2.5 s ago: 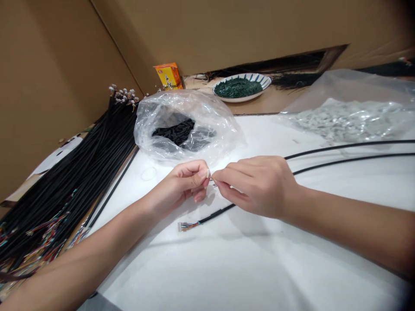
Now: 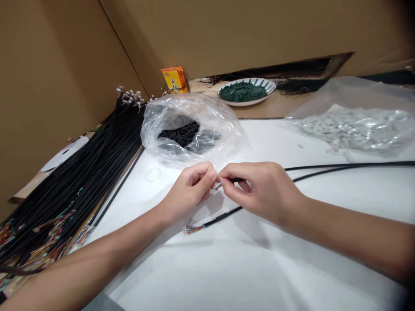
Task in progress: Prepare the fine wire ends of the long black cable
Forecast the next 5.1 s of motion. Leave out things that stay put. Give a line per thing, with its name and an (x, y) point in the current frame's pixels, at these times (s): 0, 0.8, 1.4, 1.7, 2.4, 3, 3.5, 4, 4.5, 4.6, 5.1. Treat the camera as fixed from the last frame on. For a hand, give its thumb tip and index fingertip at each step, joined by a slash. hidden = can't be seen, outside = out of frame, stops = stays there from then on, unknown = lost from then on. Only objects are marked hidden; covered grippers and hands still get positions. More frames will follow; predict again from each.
long black cable: (321, 166) (330, 176) (392, 176) outside outside (351, 164) outside outside outside outside outside
small white connector housing: hidden hidden hidden hidden hidden (216, 159) hidden hidden hidden hidden (234, 149)
left hand: (221, 170)/(210, 188) (216, 167)/(206, 182) (218, 160)/(218, 175) (225, 156)/(222, 167) (223, 156)/(220, 168) (225, 159)/(221, 170) (229, 145)/(229, 161) (235, 145)/(231, 161) (247, 149)/(246, 164) (247, 150)/(250, 164) (242, 148)/(240, 162)
right hand: (226, 181)/(223, 187) (224, 180)/(219, 174) (223, 165)/(225, 166) (228, 157)/(230, 158) (235, 154)/(224, 157) (224, 154)/(226, 158) (236, 136)/(246, 160) (244, 141)/(248, 151) (248, 145)/(251, 161) (250, 145)/(253, 162) (254, 145)/(248, 151)

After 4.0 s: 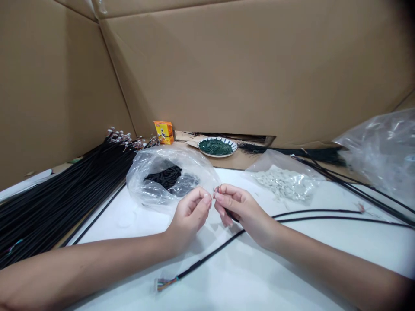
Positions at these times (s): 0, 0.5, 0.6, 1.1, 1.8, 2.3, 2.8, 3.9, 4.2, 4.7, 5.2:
long black cable: (311, 218) (306, 215) (309, 216) (331, 225) (328, 223) (329, 227) (337, 231) (328, 228) (322, 229) (321, 227) (320, 224)
left hand: (210, 196)/(207, 208) (218, 200)/(218, 212) (219, 200)/(221, 212) (215, 199)/(214, 209) (213, 201)/(214, 210) (212, 201)/(212, 210) (211, 202)/(212, 211) (211, 202)/(212, 210) (210, 201)/(212, 211) (214, 204)/(212, 213) (218, 207)/(214, 214)
right hand: (216, 195)/(219, 202) (219, 196)/(222, 209) (221, 196)/(223, 210) (224, 195)/(219, 200) (224, 196)/(221, 204) (220, 203)/(219, 210) (221, 207)/(221, 214) (221, 202)/(220, 208) (219, 205)/(215, 212) (221, 204)/(221, 213) (220, 206)/(220, 209)

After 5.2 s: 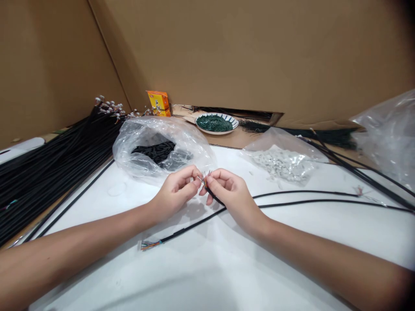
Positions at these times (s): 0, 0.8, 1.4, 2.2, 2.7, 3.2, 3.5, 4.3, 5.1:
long black cable: (308, 200) (307, 200) (303, 199) (301, 202) (299, 202) (300, 202) (301, 202) (307, 203) (310, 202)
left hand: (203, 180)/(200, 187) (204, 180)/(203, 185) (207, 177)/(201, 183) (205, 177)/(202, 185) (204, 179)/(201, 189) (206, 178)/(203, 189) (205, 178)/(199, 191) (197, 187)/(197, 179) (198, 182)/(195, 187)
right hand: (206, 179)/(207, 182) (208, 180)/(207, 180) (206, 183)/(206, 179) (210, 176)/(207, 181) (208, 177)/(206, 184) (207, 175)/(205, 185) (205, 177)/(204, 186) (204, 177)/(203, 172) (205, 175)/(203, 183)

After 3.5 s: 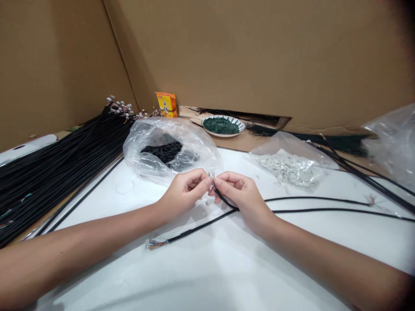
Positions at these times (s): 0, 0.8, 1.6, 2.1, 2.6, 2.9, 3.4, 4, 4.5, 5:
long black cable: (314, 209) (320, 210) (323, 209) (321, 209) (313, 207) (315, 207) (316, 206) (312, 208) (308, 207) (305, 206)
left hand: (214, 180)/(207, 192) (205, 188)/(206, 181) (206, 184)/(203, 188) (211, 183)/(207, 192) (209, 182)/(204, 192) (206, 180)/(204, 191) (206, 182)/(208, 200) (209, 179)/(206, 194) (208, 182)/(203, 196) (209, 182)/(204, 196)
right hand: (214, 179)/(213, 188) (213, 179)/(211, 174) (214, 177)/(211, 185) (217, 176)/(219, 187) (208, 181)/(212, 184) (210, 182)/(215, 194) (215, 177)/(215, 188) (215, 179)/(219, 195) (211, 182)/(218, 193) (213, 181)/(221, 192)

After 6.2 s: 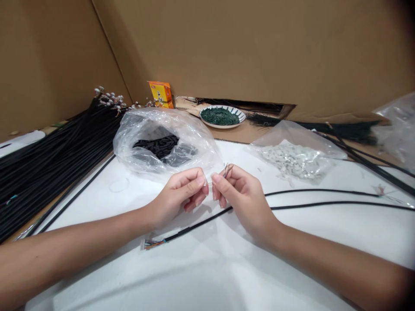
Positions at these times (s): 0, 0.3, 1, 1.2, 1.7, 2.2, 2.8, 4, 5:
long black cable: (314, 204) (313, 203) (310, 203) (310, 203) (310, 204) (319, 209) (336, 217) (334, 224) (324, 218)
right hand: (214, 176)/(221, 191) (214, 171)/(221, 189) (214, 176)/(225, 190) (213, 175)/(217, 186) (217, 173)/(221, 189) (212, 169)/(219, 186) (215, 169)/(223, 189) (219, 181)/(218, 195) (206, 186)/(210, 202)

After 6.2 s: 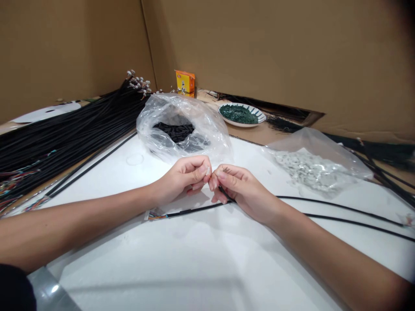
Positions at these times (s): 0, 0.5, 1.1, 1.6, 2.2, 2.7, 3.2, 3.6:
small white connector housing: (207, 172) (207, 172) (207, 172) (208, 173) (210, 179) stops
right hand: (217, 172)/(216, 188) (215, 174)/(212, 178) (216, 173)/(218, 189) (217, 170)/(219, 186) (212, 172)/(218, 192) stops

